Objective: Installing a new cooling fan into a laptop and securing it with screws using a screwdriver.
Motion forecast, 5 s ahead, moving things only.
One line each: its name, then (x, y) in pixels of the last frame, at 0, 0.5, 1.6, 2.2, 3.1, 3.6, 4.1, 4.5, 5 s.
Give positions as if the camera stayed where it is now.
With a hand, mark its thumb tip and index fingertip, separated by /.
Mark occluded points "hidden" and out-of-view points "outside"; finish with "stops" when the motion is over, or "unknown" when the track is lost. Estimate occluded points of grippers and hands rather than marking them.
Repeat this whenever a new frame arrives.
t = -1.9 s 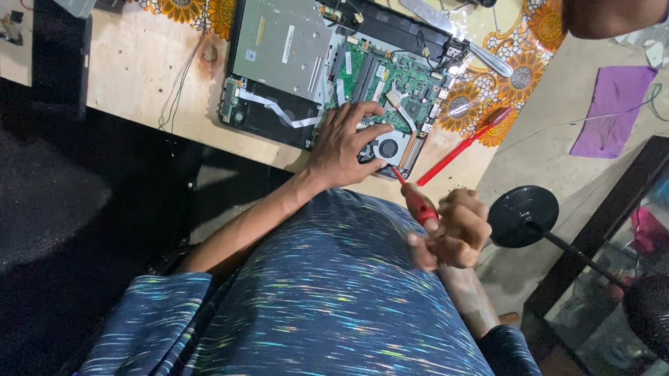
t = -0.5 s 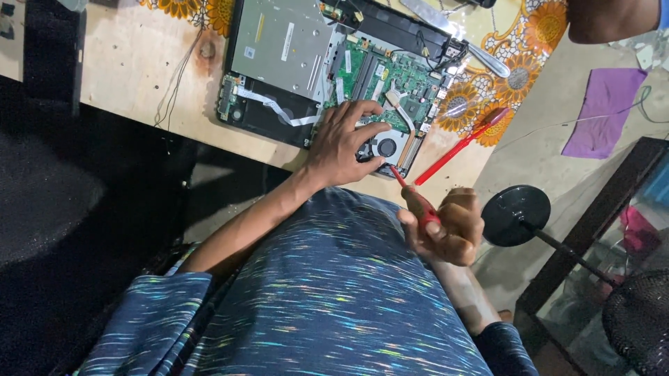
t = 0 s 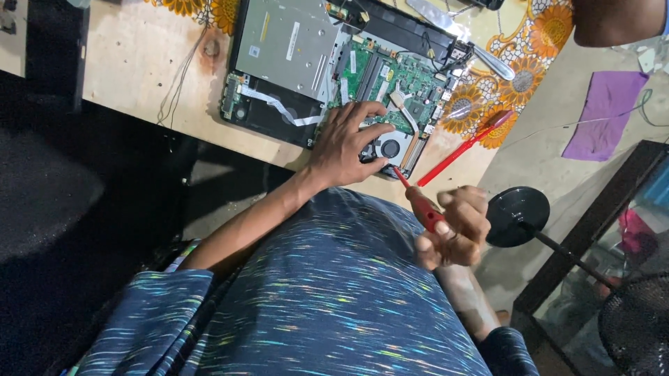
red-handled screwdriver: (416, 197) (417, 192) (420, 188) (407, 181) (397, 187) (398, 188) (397, 187) (396, 182) (394, 178)
left hand: (384, 157)/(394, 129) (384, 157)/(394, 129) (365, 151)/(391, 131) (368, 148)/(389, 130) (368, 166)/(389, 133) stops
right hand: (421, 248)/(440, 231) (433, 230)/(448, 231) (413, 201)/(456, 217) (400, 192)/(439, 206) (404, 222)/(419, 217) (396, 212)/(426, 219) (402, 211)/(421, 211) (401, 213)/(427, 206) (402, 208)/(422, 202)

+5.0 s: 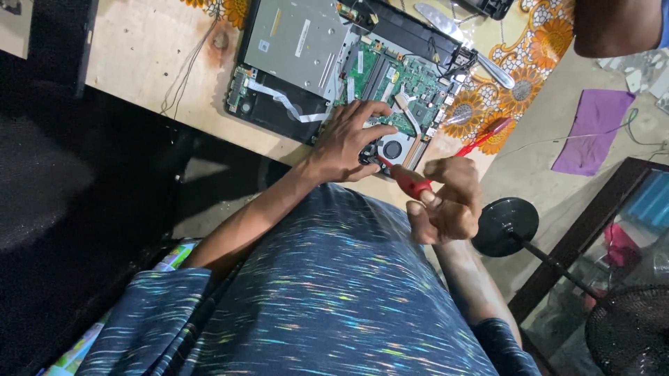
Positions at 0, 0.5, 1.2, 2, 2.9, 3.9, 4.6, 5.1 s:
red-handled screwdriver: (401, 175) (400, 175) (403, 179) (502, 133) (479, 117) (470, 108) (465, 102) (465, 100)
left hand: (375, 167)/(393, 133) (375, 165)/(393, 133) (375, 166)/(393, 133) (367, 170)/(369, 151) (368, 160)/(367, 159) (371, 159)/(365, 161) (365, 161)/(370, 157) (360, 166)/(367, 158)
right hand: (409, 206)/(428, 200) (400, 200)/(422, 198) (412, 206)/(429, 198) (519, 168)/(523, 181) (473, 149)/(482, 168) (449, 137)/(460, 147) (446, 140)/(452, 137) (381, 174)/(383, 173)

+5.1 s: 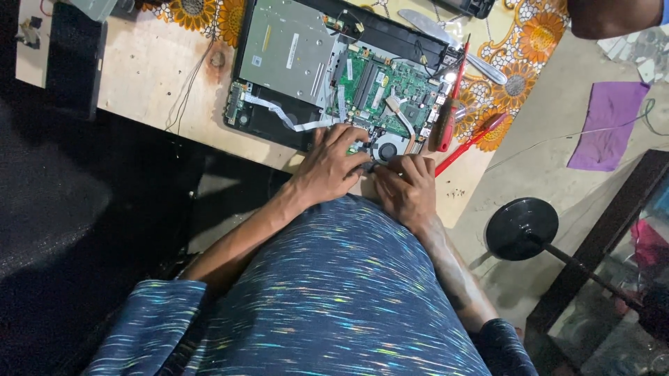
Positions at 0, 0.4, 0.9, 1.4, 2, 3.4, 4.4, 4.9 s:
left hand: (357, 169)/(363, 160) (333, 163)/(339, 151) (338, 161)/(336, 160) (342, 161)/(335, 164) (346, 158)/(343, 156) (339, 137)/(334, 130) (324, 130)/(325, 132) (315, 121)/(318, 121)
right hand: (378, 176)/(379, 174) (373, 172)/(376, 170) (372, 173)/(375, 171) (370, 171)/(374, 170) (371, 168)/(376, 167) (370, 172)/(361, 166) (400, 162)/(397, 163) (418, 168)/(418, 167)

